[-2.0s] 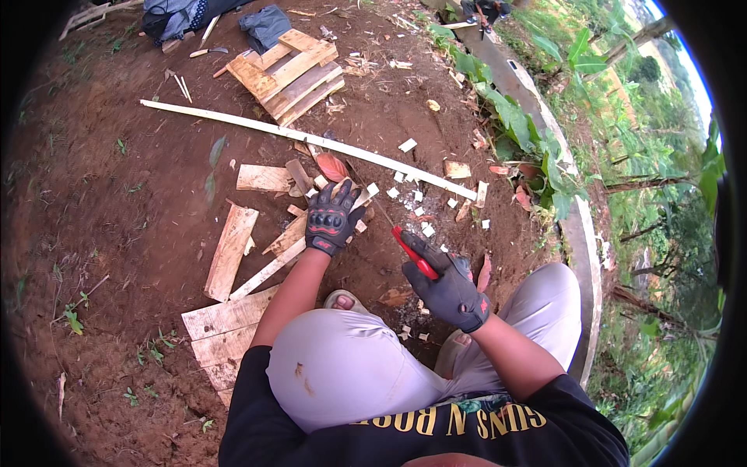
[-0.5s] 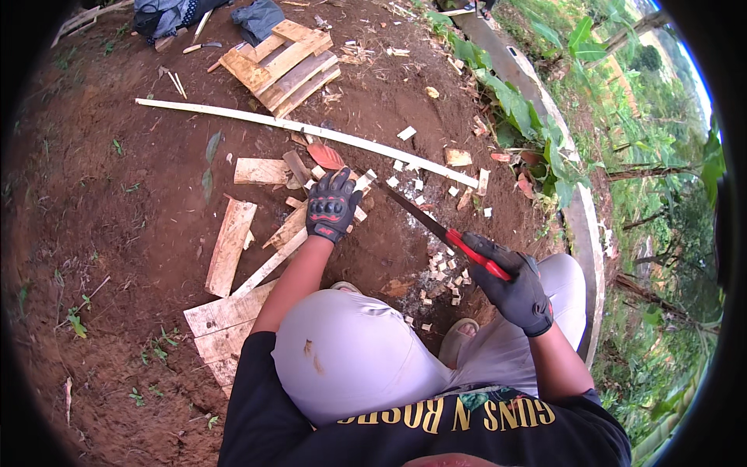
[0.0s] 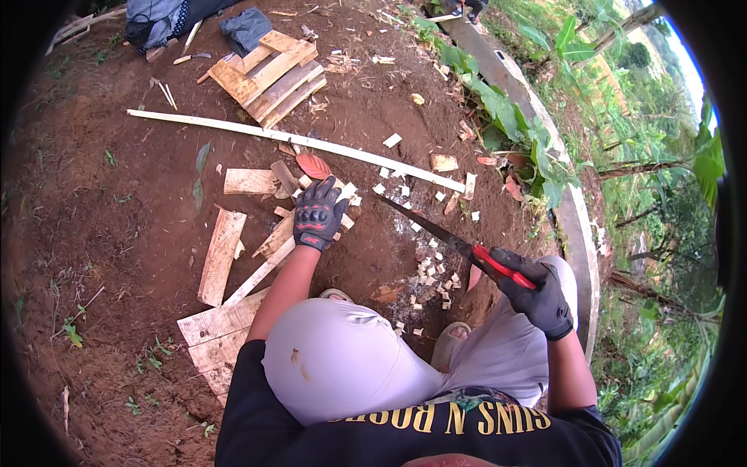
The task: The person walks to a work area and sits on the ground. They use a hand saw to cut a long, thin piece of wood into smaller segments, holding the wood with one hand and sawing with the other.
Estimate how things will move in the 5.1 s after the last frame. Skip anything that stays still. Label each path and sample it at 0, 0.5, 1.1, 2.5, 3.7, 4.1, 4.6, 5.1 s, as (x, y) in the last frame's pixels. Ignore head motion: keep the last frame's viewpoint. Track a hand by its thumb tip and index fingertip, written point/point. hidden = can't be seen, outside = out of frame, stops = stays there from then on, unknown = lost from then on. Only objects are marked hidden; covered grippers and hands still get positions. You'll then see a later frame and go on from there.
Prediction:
hand saw with red handle: (455, 243) (470, 239) (468, 239) (408, 218) (362, 224) (361, 234) (423, 185) (401, 223)
right hand: (497, 282)/(494, 252) (514, 264)/(508, 242) (513, 265)/(509, 242) (447, 251)/(443, 224) (392, 265)/(383, 225) (405, 278)/(393, 235) (475, 215)/(469, 175) (488, 236)/(462, 223)

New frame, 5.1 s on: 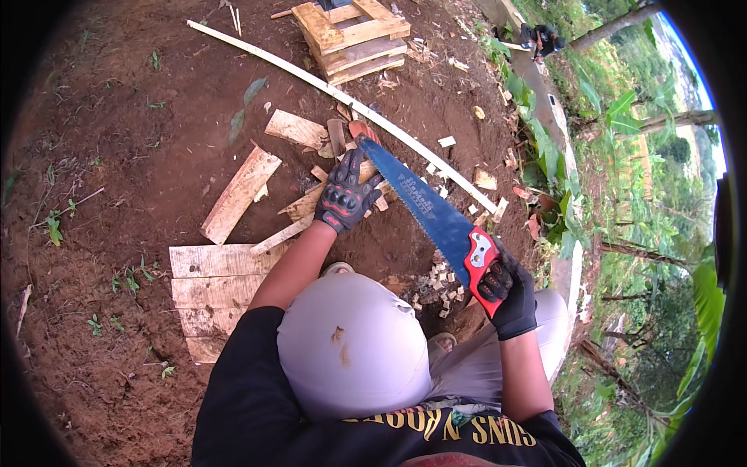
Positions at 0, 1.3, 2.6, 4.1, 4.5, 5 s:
hand saw with red handle: (438, 222) (440, 237) (434, 246) (459, 240) (466, 249) (462, 242)
shorter thin pale wood strip: (303, 224) (303, 224) (309, 205) stops
left hand: (377, 193)/(379, 172) (376, 193)/(372, 156) (385, 191)/(388, 153) (386, 188)/(400, 173) stops
right hand: (514, 261)/(494, 241) (507, 277)/(491, 258) (491, 287)/(474, 268) (485, 289)/(490, 266) (496, 303)/(500, 276) (487, 288)/(491, 263)

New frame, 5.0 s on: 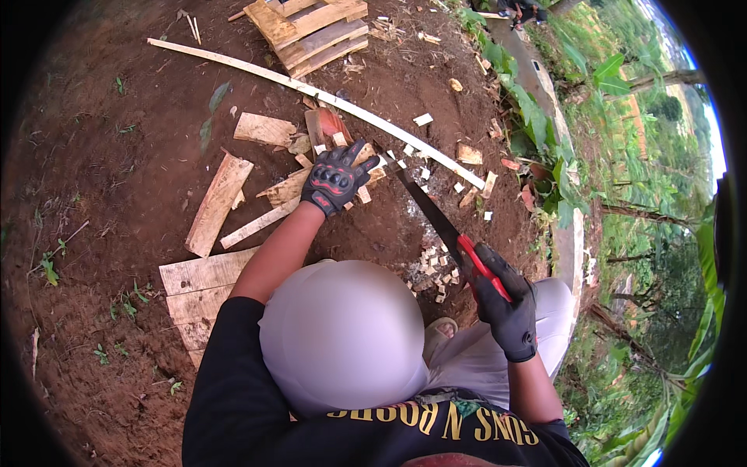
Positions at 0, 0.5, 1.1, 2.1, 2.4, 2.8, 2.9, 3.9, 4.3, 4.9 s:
hand saw with red handle: (444, 228) (428, 208) (431, 199) (473, 218) (473, 184) (473, 191) (472, 192) (441, 215) (431, 209) (457, 215)
shorter thin pale wood strip: (292, 207) (289, 210) (293, 208) (281, 215) (253, 234) (255, 226) (258, 220) (282, 207) stops
left hand: (363, 177)/(374, 159) (362, 175)/(373, 158) (363, 175)/(372, 157) (359, 175)/(361, 155) (346, 183)/(349, 161) (351, 177)/(353, 156) (353, 174)/(356, 154) (363, 176)/(372, 157) stops
right hand: (476, 276)/(477, 247) (447, 250)/(449, 219) (456, 250)/(456, 220) (491, 261)/(490, 228) (495, 223)/(494, 194) (493, 229)/(494, 200) (494, 232)/(495, 206) (468, 269)/(470, 241) (463, 259)/(464, 235) (486, 261)/(484, 239)

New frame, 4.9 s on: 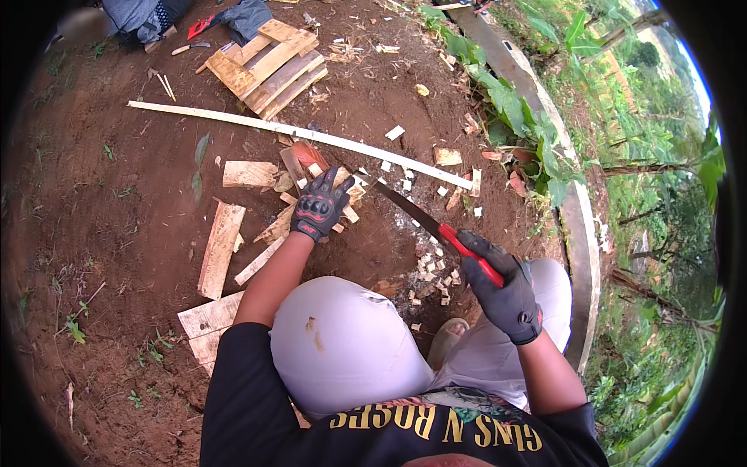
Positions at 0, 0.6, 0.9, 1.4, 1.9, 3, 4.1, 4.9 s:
hand saw with red handle: (432, 225) (424, 236) (408, 222) (435, 223) (407, 225) (390, 214) (414, 234) (414, 240)
right hand: (466, 264)/(462, 243) (455, 280)/(453, 254) (439, 263)/(437, 240) (480, 256)/(476, 236) (435, 268)/(433, 244) (414, 254)/(415, 228) (443, 281)/(444, 256) (441, 281)/(440, 259)

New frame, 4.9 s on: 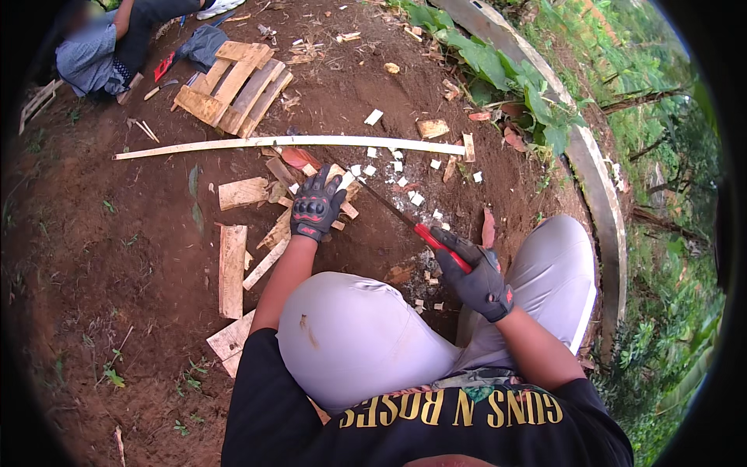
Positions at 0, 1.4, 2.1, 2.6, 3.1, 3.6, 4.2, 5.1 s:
hand saw with red handle: (409, 222) (476, 195) (480, 221) (476, 223) (488, 212) (457, 207) (473, 220) (449, 187)
shorter thin pale wood strip: (282, 245) (366, 178) (325, 236) (394, 166) (392, 167) (329, 246) (328, 254) (334, 250)
left hand: (343, 192)/(338, 176) (367, 198)/(358, 162) (386, 190)/(380, 169) (393, 179)/(382, 161) (385, 194)/(387, 167) (388, 192)/(394, 167) (386, 185)/(388, 162) (387, 185)/(390, 163)
right hand: (444, 258)/(440, 236) (509, 222)/(505, 200) (506, 270)/(507, 239) (501, 268)/(502, 240) (511, 264)/(515, 227) (481, 251)/(481, 218) (507, 262)/(500, 232) (489, 222)/(480, 195)

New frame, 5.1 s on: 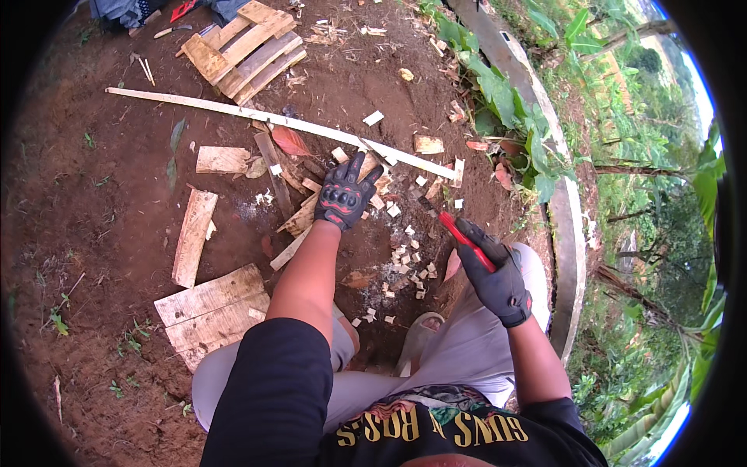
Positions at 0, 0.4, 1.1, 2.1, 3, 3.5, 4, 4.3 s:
hand saw with red handle: (435, 210) (440, 212) (476, 247) (457, 227) (452, 226) (437, 212) (452, 235) (445, 225)
right hand: (465, 255)/(464, 226) (475, 256)/(472, 232) (512, 286)/(513, 261) (489, 285)/(491, 257) (482, 272)/(482, 243) (467, 255)/(464, 224) (482, 280)/(480, 248) (471, 275)/(468, 242)

